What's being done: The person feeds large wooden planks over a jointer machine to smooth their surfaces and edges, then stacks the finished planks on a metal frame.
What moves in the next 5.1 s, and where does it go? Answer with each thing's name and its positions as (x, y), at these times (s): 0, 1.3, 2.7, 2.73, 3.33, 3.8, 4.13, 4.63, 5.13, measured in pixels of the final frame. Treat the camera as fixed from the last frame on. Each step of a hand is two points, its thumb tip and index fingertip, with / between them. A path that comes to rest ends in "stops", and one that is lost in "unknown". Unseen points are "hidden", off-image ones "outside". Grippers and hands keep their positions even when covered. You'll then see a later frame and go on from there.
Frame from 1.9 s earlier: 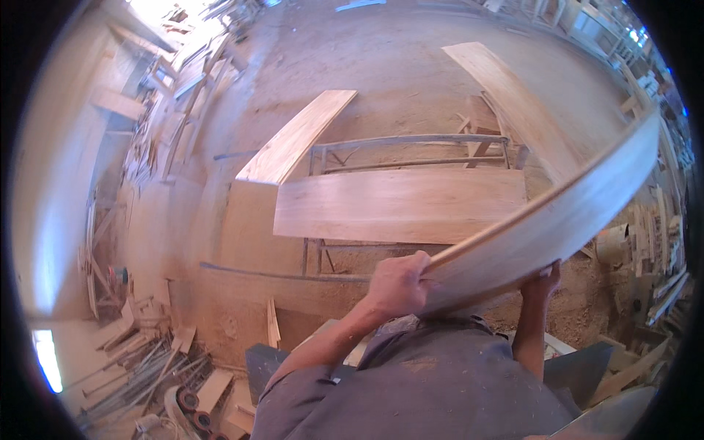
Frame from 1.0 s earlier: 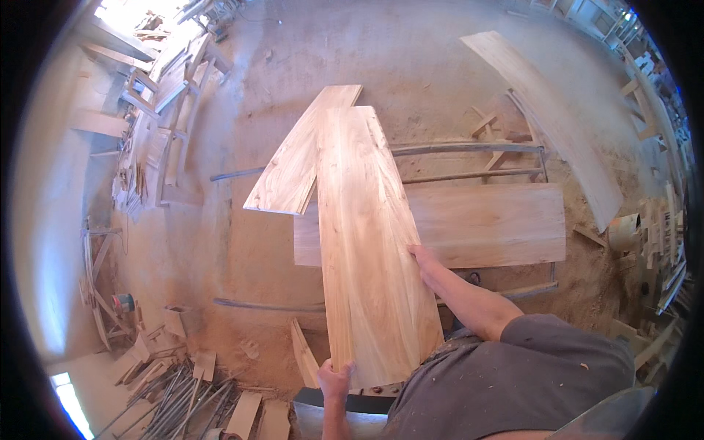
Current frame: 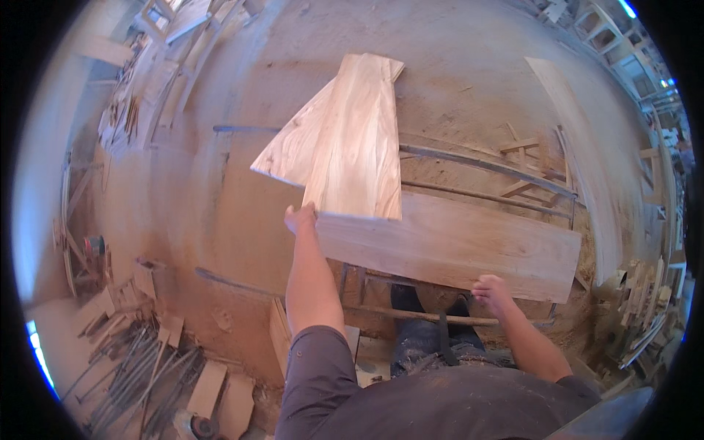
wide light wooden plank: (361, 126) (504, 145) (504, 145) (504, 145) (504, 145) hidden hidden hidden hidden
wide light wooden plank: (451, 242) (455, 261) (493, 267) (498, 265) (493, 303) (508, 303) (529, 305) (485, 332) (508, 356)
left hand: (312, 203)/(295, 206) (375, 271)/(375, 271) (444, 329)/(450, 311) (446, 326)/(452, 309) (604, 196)/(600, 200) (620, 276)/(613, 279) (625, 289)/(619, 292) (598, 328)/(590, 333) (573, 375)/(561, 380)
right hand: (481, 281)/(479, 283) (493, 295)/(488, 297) (550, 353)/(553, 339) (551, 357)/(554, 343) unknown

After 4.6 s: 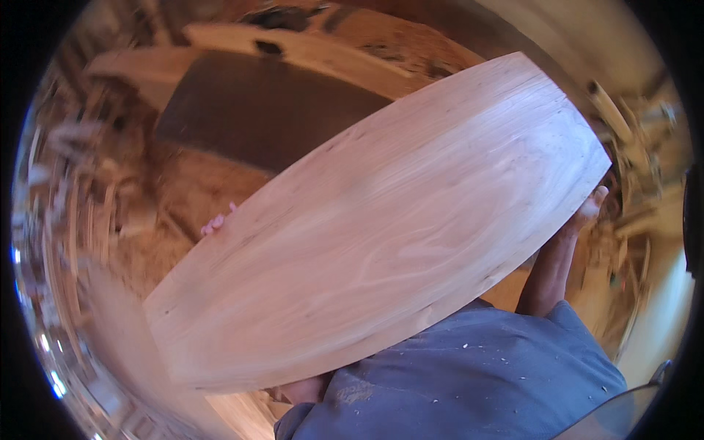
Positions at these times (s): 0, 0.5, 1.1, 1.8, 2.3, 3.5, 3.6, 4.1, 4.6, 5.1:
wide light wooden plank: (380, 225) (427, 237) (419, 203) (446, 214) (490, 248) (396, 185) (391, 186) (402, 170) (405, 159) (390, 162)
left hand: (218, 225)/(226, 210) (282, 171)/(297, 158) (288, 225)/(300, 197) (274, 197)/(274, 193) (272, 198)/(264, 193) (312, 195)/(282, 215) (314, 188)/(292, 205) (336, 163)/(303, 189) (356, 102)/(327, 94) (345, 99)/(316, 92)

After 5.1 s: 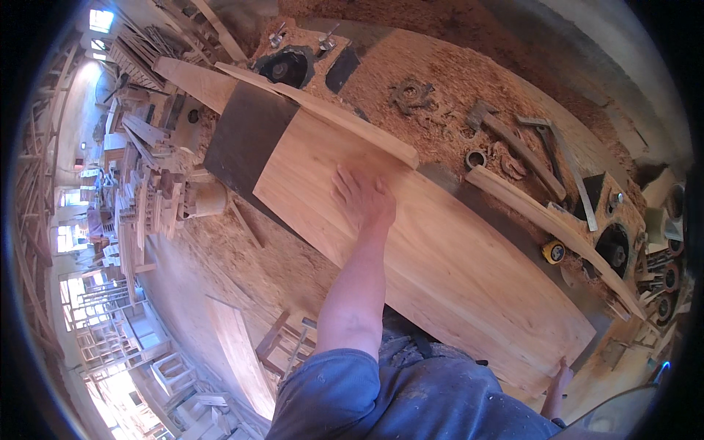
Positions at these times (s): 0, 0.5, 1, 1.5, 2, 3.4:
wide light wooden plank: (424, 244) (416, 236) (395, 222) (368, 203) (370, 203) (358, 205)
left hand: (378, 180)/(350, 168) (366, 172)/(339, 160) (345, 159)/(320, 148) (321, 144)/(299, 136) (319, 141)/(297, 132) (339, 162)/(311, 152)
right hand: (564, 356)/(561, 364) (560, 354)/(560, 364) (556, 345)/(556, 358) (549, 335)/(547, 347) (548, 335)/(548, 343) (510, 325)/(516, 328)

